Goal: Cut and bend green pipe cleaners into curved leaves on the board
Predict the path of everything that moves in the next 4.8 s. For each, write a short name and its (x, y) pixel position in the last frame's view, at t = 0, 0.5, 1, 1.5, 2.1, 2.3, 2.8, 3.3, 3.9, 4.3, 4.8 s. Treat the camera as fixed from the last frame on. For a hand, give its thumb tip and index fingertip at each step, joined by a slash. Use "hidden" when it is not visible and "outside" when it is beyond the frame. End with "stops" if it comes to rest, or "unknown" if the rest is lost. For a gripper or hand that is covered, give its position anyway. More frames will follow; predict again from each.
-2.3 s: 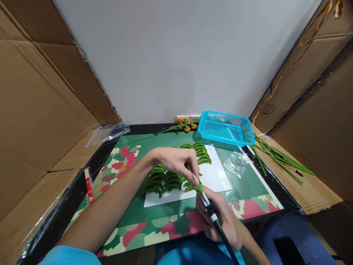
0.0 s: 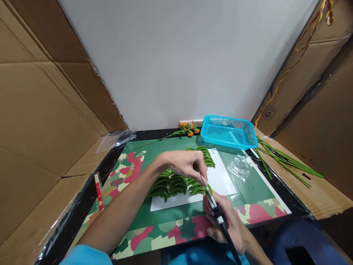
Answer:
black and white scissors: (217, 213) (217, 214) (210, 209) (209, 205) (207, 206) (206, 204) (200, 206) (200, 205) (197, 206) (226, 195) (267, 179)
green pipe cleaner piece: (208, 189) (206, 185) (197, 175) (187, 159) (181, 137) (173, 126) (161, 124) (157, 119) (157, 120) (139, 115) (138, 113)
green pipe cleaner piece: hidden hidden hidden hidden (185, 140) (176, 130) (164, 130) (133, 146) (142, 144) (121, 139) (121, 137)
left hand: (209, 188)/(209, 192) (207, 185)/(204, 188) (202, 178)/(196, 180) (193, 160)/(184, 164) (182, 138)/(173, 152) (170, 128)/(164, 147) (158, 128)/(148, 148) (154, 119)/(143, 148) (155, 122)/(144, 147) (138, 115)/(135, 141) (136, 117)/(135, 138)
right hand: (204, 235)/(210, 216) (204, 230)/(210, 215) (204, 225)/(209, 215) (202, 218)/(205, 214) (203, 215)/(199, 209) (200, 212)/(198, 207) (197, 216)/(194, 207) (201, 216)/(195, 208) (194, 218)/(192, 208) unknown

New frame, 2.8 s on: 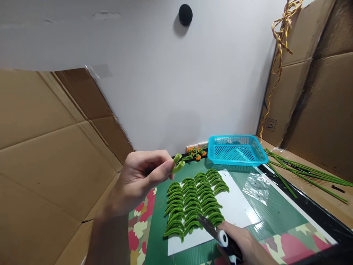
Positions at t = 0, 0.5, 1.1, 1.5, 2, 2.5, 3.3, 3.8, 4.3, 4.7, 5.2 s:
black and white scissors: (224, 240) (223, 239) (221, 240) (248, 223) (287, 198) (278, 192) (270, 187) (271, 186) (277, 191) stops
green pipe cleaner piece: (174, 160) (171, 157) (171, 157) (157, 156) (157, 154) (175, 159) (206, 173) (224, 186) (267, 222) (274, 225) (327, 175)
green pipe cleaner piece: (178, 168) (159, 184) (163, 181) (135, 185) (133, 183) (103, 232) (202, 193) (224, 210) (278, 252) (273, 262) (271, 217)
left hand: (172, 165)/(166, 183) (169, 158)/(163, 183) (170, 160)/(163, 181) (157, 157)/(156, 177) (156, 159)/(156, 174) (174, 162)/(172, 178) (208, 176)/(199, 188) (226, 191)/(215, 201) (269, 228)/(255, 236) (285, 216)/(284, 243) (272, 225)/(273, 212)

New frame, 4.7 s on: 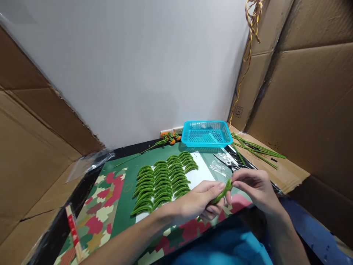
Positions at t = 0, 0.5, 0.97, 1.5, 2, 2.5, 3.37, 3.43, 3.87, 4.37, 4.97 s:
green pipe cleaner piece: (222, 193) (262, 151) (236, 165) (224, 175) (232, 179) (230, 179) (234, 174) (238, 179) (244, 188) (246, 191) (232, 191)
green pipe cleaner piece: (203, 216) (223, 187) (229, 193) stops
left hand: (228, 184)/(228, 204) (223, 194)/(226, 184) (208, 179)/(211, 170) (225, 183)/(224, 196) (224, 181)/(229, 206) (225, 184)/(227, 202) (223, 180)/(229, 200) (222, 180)/(226, 201) (231, 199)/(230, 219) (240, 223)/(239, 226) (235, 221)/(227, 227)
right hand: (232, 181)/(231, 182) (287, 159)/(288, 157) (259, 163)/(256, 160) (240, 165)/(242, 161) (259, 169)/(255, 167) (251, 164)/(249, 163) (257, 162)/(255, 162) (262, 164)/(260, 163) (265, 167)/(266, 166) (253, 166)/(248, 171) (233, 165)/(237, 165)

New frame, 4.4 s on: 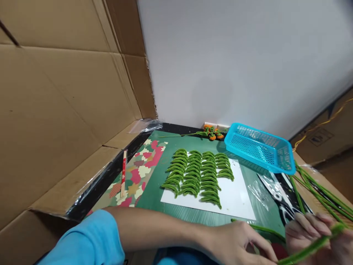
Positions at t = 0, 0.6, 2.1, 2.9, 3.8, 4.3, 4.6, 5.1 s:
green pipe cleaner piece: (310, 249) (282, 231) (278, 226) (286, 232) (281, 220) (281, 225) (283, 230) (285, 226)
left hand: outside outside (267, 256)/(249, 252) (278, 263)/(251, 260) (273, 253)/(251, 250) (270, 252)/(249, 250) (271, 261)/(245, 252) (271, 249)/(253, 253)
right hand: (352, 229)/(326, 225) (303, 204)/(303, 204) (289, 198)/(288, 197) (309, 203)/(305, 205) (306, 197)/(291, 196) (298, 199)/(290, 196) (296, 200)/(291, 200) (306, 203)/(300, 202)

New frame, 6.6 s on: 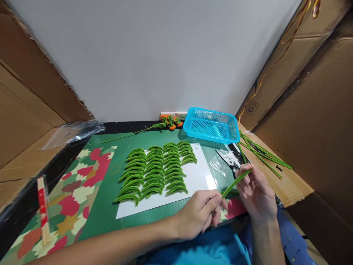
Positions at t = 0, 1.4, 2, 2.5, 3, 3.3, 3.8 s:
green pipe cleaner piece: (235, 182) (230, 187) (233, 190) (234, 193) (232, 194) (230, 189) (231, 188)
left hand: (225, 195)/(226, 211) (230, 208)/(224, 220) (233, 219)/(223, 229) (237, 221)/(222, 226) (235, 224)/(220, 225) (233, 217)/(218, 222) (232, 209)/(221, 222)
right hand: (253, 168)/(243, 169) (234, 167)/(231, 164) (241, 167)/(241, 166) (243, 168)/(239, 166) (239, 167)/(232, 164) (234, 169)/(230, 166) (233, 172)/(230, 170)

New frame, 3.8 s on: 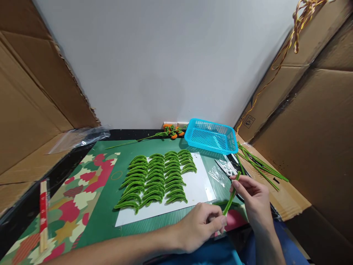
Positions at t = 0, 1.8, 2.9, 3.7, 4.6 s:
green pipe cleaner piece: (231, 197) (229, 203) (226, 194) stops
left hand: (232, 218)/(221, 233) (238, 210)/(242, 238) (228, 206)/(233, 225) (219, 196)/(221, 202) (225, 205)/(225, 216)

